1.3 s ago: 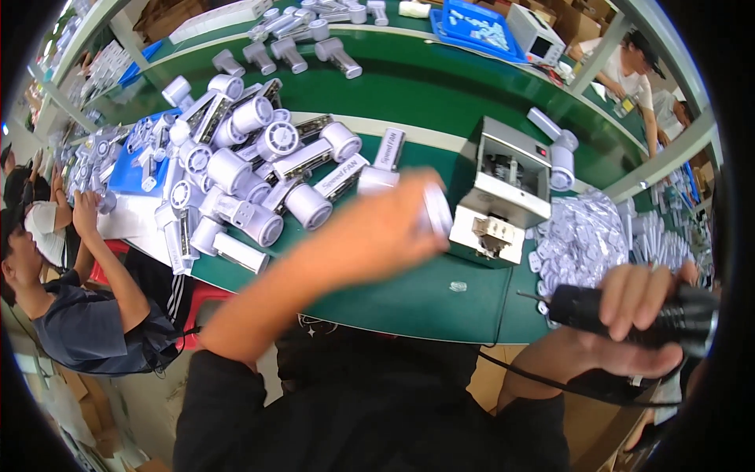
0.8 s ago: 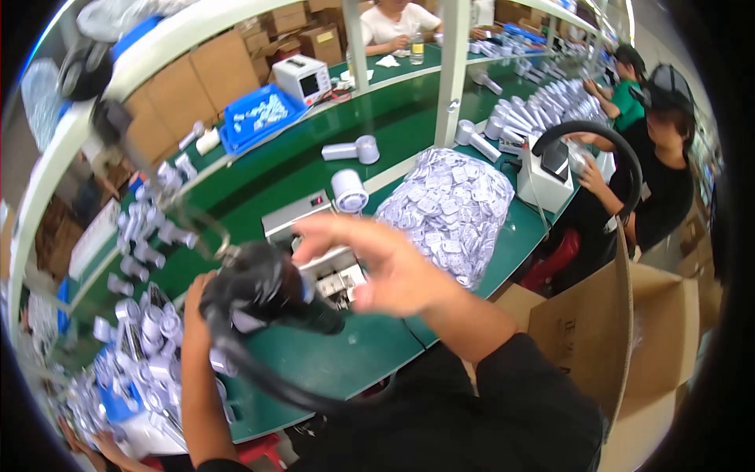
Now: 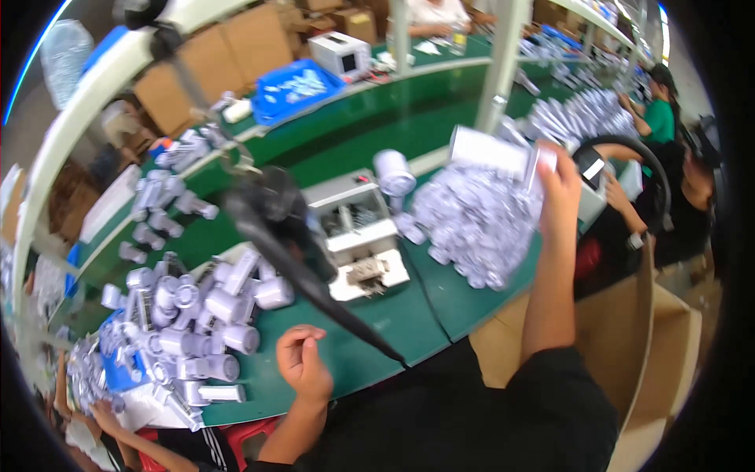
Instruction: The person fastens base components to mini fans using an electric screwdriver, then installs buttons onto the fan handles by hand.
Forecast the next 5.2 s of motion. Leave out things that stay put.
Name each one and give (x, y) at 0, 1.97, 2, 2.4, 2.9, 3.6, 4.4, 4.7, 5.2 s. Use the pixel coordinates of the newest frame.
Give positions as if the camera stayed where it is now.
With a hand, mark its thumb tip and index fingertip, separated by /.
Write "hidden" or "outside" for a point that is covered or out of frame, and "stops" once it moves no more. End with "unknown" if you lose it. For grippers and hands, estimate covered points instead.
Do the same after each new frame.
black electric screwdriver: (289, 224) (414, 205) (416, 207) (391, 322) (405, 280) (418, 234) (361, 298) (333, 307) (356, 299)
lavender mini fan: (501, 156) (353, 347) (354, 347) (367, 342) (369, 343) (354, 348) (367, 344) stops
left hand: (317, 341)/(304, 325) (366, 365)/(348, 323) (367, 366)/(350, 323) (383, 362)/(361, 319) (384, 365)/(359, 320) (371, 368)/(349, 323) (385, 362)/(356, 323) stops
right hand: (526, 166)/(528, 151) (361, 233)/(364, 208) (363, 238)/(366, 211) (447, 341)/(385, 239) unknown

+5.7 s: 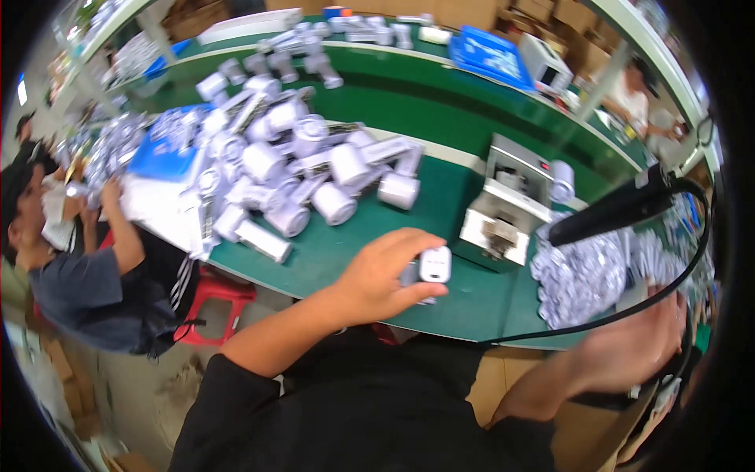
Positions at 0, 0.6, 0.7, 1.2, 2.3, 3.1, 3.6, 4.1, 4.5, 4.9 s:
lavender mini fan: (428, 267) (465, 284) (471, 284) (468, 308) (449, 275) (437, 303) (353, 293) (369, 243) (359, 237) (369, 240)
handful of lavender fan buttons: hidden hidden hidden hidden (130, 127) (423, 228) stops
lavender oval fan button: hidden hidden hidden hidden hidden hidden hidden (404, 262) (416, 269) (380, 268)
left hand: (438, 291)/(439, 243) (177, 102)/(182, 93) (166, 86)/(167, 79) (171, 136)/(171, 123) (137, 126)/(132, 124) (408, 241)/(423, 212) (335, 320)/(334, 279) (381, 268)/(374, 249) (378, 277)/(366, 243) (388, 285)/(367, 237)
right hand: (641, 336)/(660, 308) (425, 297)/(466, 263) (433, 294)/(481, 264) (433, 311)/(476, 287) (417, 292)/(447, 262) (416, 325)/(449, 285) (383, 302)/(383, 278) (414, 267)/(414, 261) (425, 263)/(430, 254) (384, 280)/(390, 269)

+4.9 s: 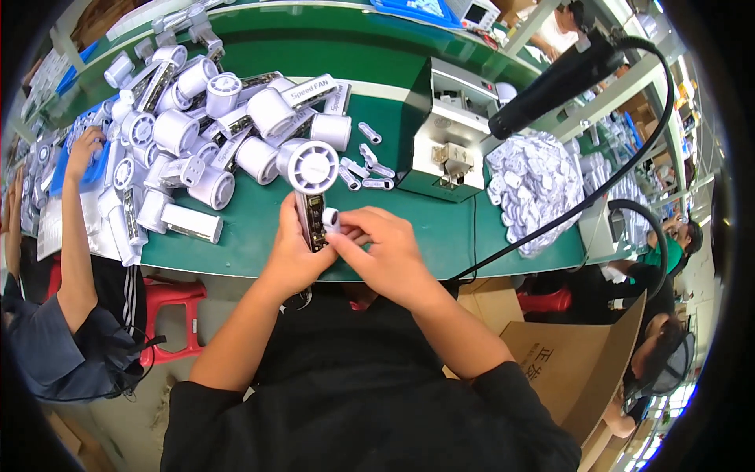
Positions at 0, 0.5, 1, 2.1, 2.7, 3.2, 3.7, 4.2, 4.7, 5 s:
lavender mini fan: (310, 192) (325, 198) (338, 199) (357, 226) (369, 256) (369, 265) (363, 261) (75, 143) hidden hidden
lavender oval fan button: (330, 221) (335, 218) (345, 220) (351, 254) (363, 281) (365, 290) (358, 287) hidden hidden hidden
left hand: (342, 239)/(307, 191) (344, 240)/(315, 197) (350, 240)/(322, 198) (360, 263)/(349, 223) (367, 297)/(364, 250) (369, 301)/(365, 263) (353, 290)/(354, 250) (83, 160)/(71, 162) (50, 131)/(52, 128) (225, 111)/(234, 80)
right hand: (338, 233)/(342, 219) (337, 232)/(349, 233) (339, 218)/(354, 221) (349, 239)/(360, 195) (364, 267)/(369, 208) (370, 277)/(382, 206) (350, 272)/(364, 208) (380, 226)/(384, 206) (376, 217)/(378, 203) (372, 201)/(375, 177)

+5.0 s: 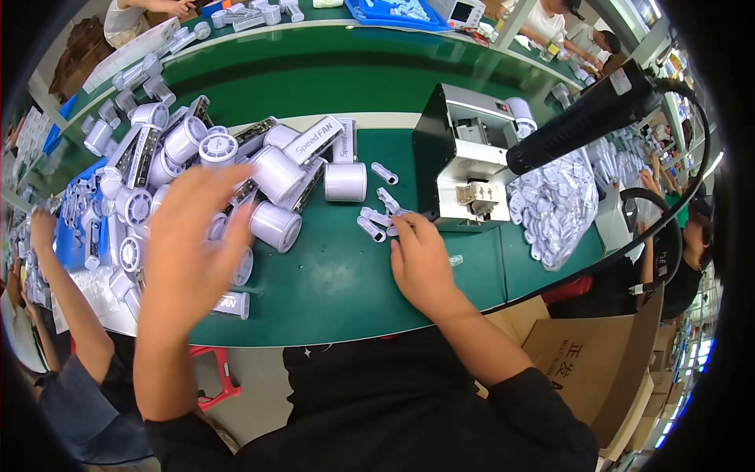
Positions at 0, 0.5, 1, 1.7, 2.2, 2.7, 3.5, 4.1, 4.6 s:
lavender mini fan: (295, 159) (278, 156) (319, 266) (351, 262) (367, 263) (375, 262) (384, 262) (393, 264) (396, 265)
lavender oval fan button: hidden (388, 241) (425, 266) (395, 293) (392, 285) (398, 281) (403, 281) stops
left hand: (222, 200)/(222, 161) (308, 127)/(312, 81) (301, 320)/(282, 295) (383, 297)/(344, 268) (399, 301)/(359, 267) (400, 300)/(365, 264) (409, 301)/(372, 262) stops
right hand: (395, 246)/(395, 222) (399, 252)/(391, 231) (427, 258)/(423, 248) (403, 310)/(408, 292) (392, 296)/(405, 288) (400, 290)/(409, 286) (405, 292)/(412, 286) (408, 291)/(415, 293) (410, 290)/(420, 294)

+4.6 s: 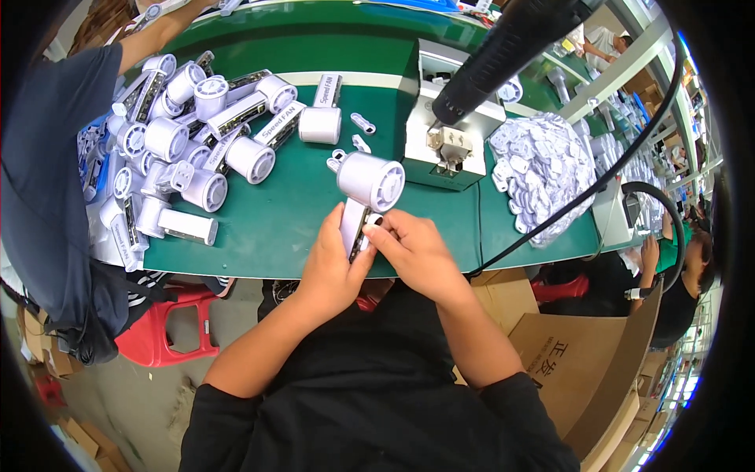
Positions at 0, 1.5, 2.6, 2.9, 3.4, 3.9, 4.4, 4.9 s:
lavender mini fan: (362, 206) (395, 249) (141, 208) (107, 171) (83, 160) hidden hidden hidden
lavender mini fan: (323, 111) (323, 111) (323, 111) (323, 111) (323, 111) (326, 109) (339, 261) (269, 229)
lavender oval fan button: (370, 224) (388, 272) (145, 221) (107, 177) hidden hidden hidden hidden
left hand: (370, 248)/(339, 206) (380, 285)/(379, 236) (154, 233)/(160, 216) (110, 195)/(106, 186) (84, 169)/(76, 171) (92, 172)/(90, 171) (324, 271)/(308, 215) (290, 249)/(293, 216)
right hand: (370, 229)/(383, 239) (390, 260)/(388, 213) (383, 228)/(382, 219) (386, 229)/(383, 221) (378, 231)/(377, 224) (332, 147)/(325, 106) (370, 259)/(347, 202) (352, 190)/(356, 183)

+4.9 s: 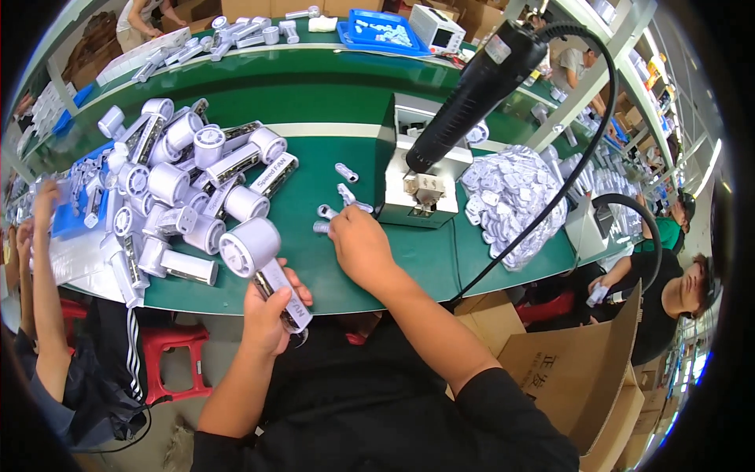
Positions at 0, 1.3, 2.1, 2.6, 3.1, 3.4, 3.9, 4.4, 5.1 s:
lavender mini fan: (265, 271) (332, 239) (345, 249) (355, 251) (365, 258) (365, 262) (371, 269) (372, 268) (377, 278)
lavender oval fan button: (322, 227) (346, 253) (358, 262) (367, 266) (373, 272) (372, 276) (369, 289) (371, 287) (372, 295)
left hand: (285, 289)/(285, 260) (365, 279)/(334, 235) (369, 286)/(342, 245) (372, 287)/(347, 248) (377, 296)/(354, 249) (375, 299)/(351, 254) (369, 297)/(362, 257) (373, 304)/(366, 257) (379, 316)/(372, 267)
right hand: (335, 235)/(339, 228) (351, 263)/(355, 244) (357, 272)/(371, 264) (362, 273)/(379, 269) (368, 275)/(378, 244) (368, 276)/(379, 238) (371, 274)/(370, 236) (376, 272)/(361, 238) (377, 295)/(375, 242)

